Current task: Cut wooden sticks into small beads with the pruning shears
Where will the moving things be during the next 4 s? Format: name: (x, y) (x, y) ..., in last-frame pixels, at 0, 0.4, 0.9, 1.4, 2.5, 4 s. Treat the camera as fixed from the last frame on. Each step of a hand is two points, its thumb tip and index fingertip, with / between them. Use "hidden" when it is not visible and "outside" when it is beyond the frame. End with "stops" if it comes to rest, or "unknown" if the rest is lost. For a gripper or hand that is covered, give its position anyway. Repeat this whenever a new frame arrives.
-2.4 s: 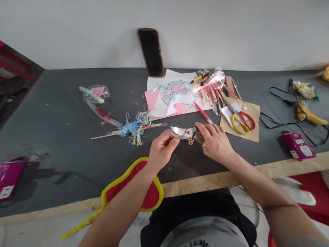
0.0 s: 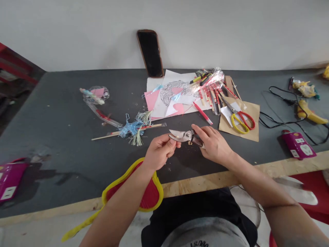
pruning shears: (188, 136) (189, 135) (190, 140) (213, 118) hidden (214, 119)
short wooden stick: (172, 139) (171, 138) (172, 135) (169, 131) (161, 128) (162, 128)
left hand: (178, 140)/(179, 145) (178, 138)/(179, 142) (174, 137)/(177, 139) (173, 131)/(174, 132) (166, 130)/(168, 129) (165, 129)/(167, 130)
right hand: (201, 142)/(191, 126) (203, 144)/(192, 128) (199, 148)/(189, 136) (212, 123)/(216, 111) (183, 90)/(182, 91) (175, 119)/(168, 116)

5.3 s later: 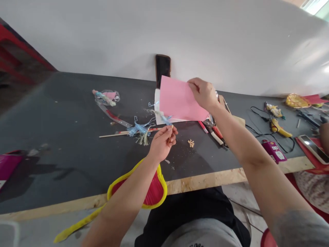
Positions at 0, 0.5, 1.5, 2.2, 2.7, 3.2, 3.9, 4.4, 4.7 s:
pruning shears: (212, 129) (212, 129) (212, 129) (212, 129) (212, 129) (210, 127) (222, 115) (201, 121) (201, 119)
short wooden stick: (171, 129) (169, 134) (136, 118) (144, 119) (161, 122) (179, 124) (186, 129) (175, 127) (169, 123)
large pink paper sheet: (181, 99) (215, 75) (227, 131) (237, 167) (236, 164) stops
notched pink paper sheet: hidden (177, 120) (161, 112) (165, 113) stops
left hand: (175, 127)/(174, 131) (172, 124)/(170, 129) (154, 118)/(142, 119) (155, 121)/(153, 118) (177, 119)/(176, 122) (184, 126)/(184, 126) (188, 132)/(190, 128) (179, 127)/(177, 127) (173, 122)/(171, 123)
right hand: (192, 84)/(187, 86) (241, 61)/(231, 67) (250, 151)/(243, 148) (249, 188)/(243, 180) (220, 113)/(213, 107) (212, 122)/(212, 124) (219, 118)/(218, 120) (202, 128)/(201, 125) (204, 126)/(203, 123)

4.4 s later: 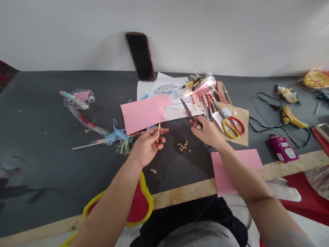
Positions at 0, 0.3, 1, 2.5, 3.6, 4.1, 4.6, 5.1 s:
short wooden stick: (158, 132) (151, 128) (166, 132) (169, 138) (174, 141) stops
left hand: (164, 132)/(162, 131) (156, 126)/(154, 127) (168, 135)/(169, 132) (173, 138)/(173, 136) (175, 141)/(176, 144) stops
right hand: (194, 128)/(193, 125) (199, 124)/(197, 120) (200, 122)/(196, 119) (201, 136)/(201, 137) (175, 142)/(177, 142) stops

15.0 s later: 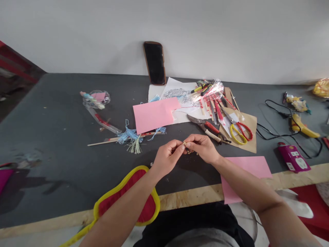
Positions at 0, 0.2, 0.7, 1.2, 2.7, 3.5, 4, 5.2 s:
pruning shears: (204, 124) (204, 124) (204, 124) (204, 124) (220, 113) (189, 136) (188, 136) (189, 139)
short wooden stick: (184, 143) (184, 143) (181, 141) (179, 139) (175, 135) (171, 136) (171, 138) (171, 141)
left hand: (185, 145)/(186, 150) (185, 145)/(185, 150) (183, 142)/(182, 149) (182, 140)/(181, 145) (178, 136)/(179, 138) (174, 137)/(177, 138) (177, 139)/(179, 145) (177, 141)/(178, 148)
right hand: (185, 144)/(183, 145) (185, 144)/(184, 145) (189, 141)/(186, 142) (194, 135)/(187, 135) (213, 137)/(210, 124) (205, 145)/(196, 139) (204, 145)/(196, 141) (201, 144)/(193, 128)

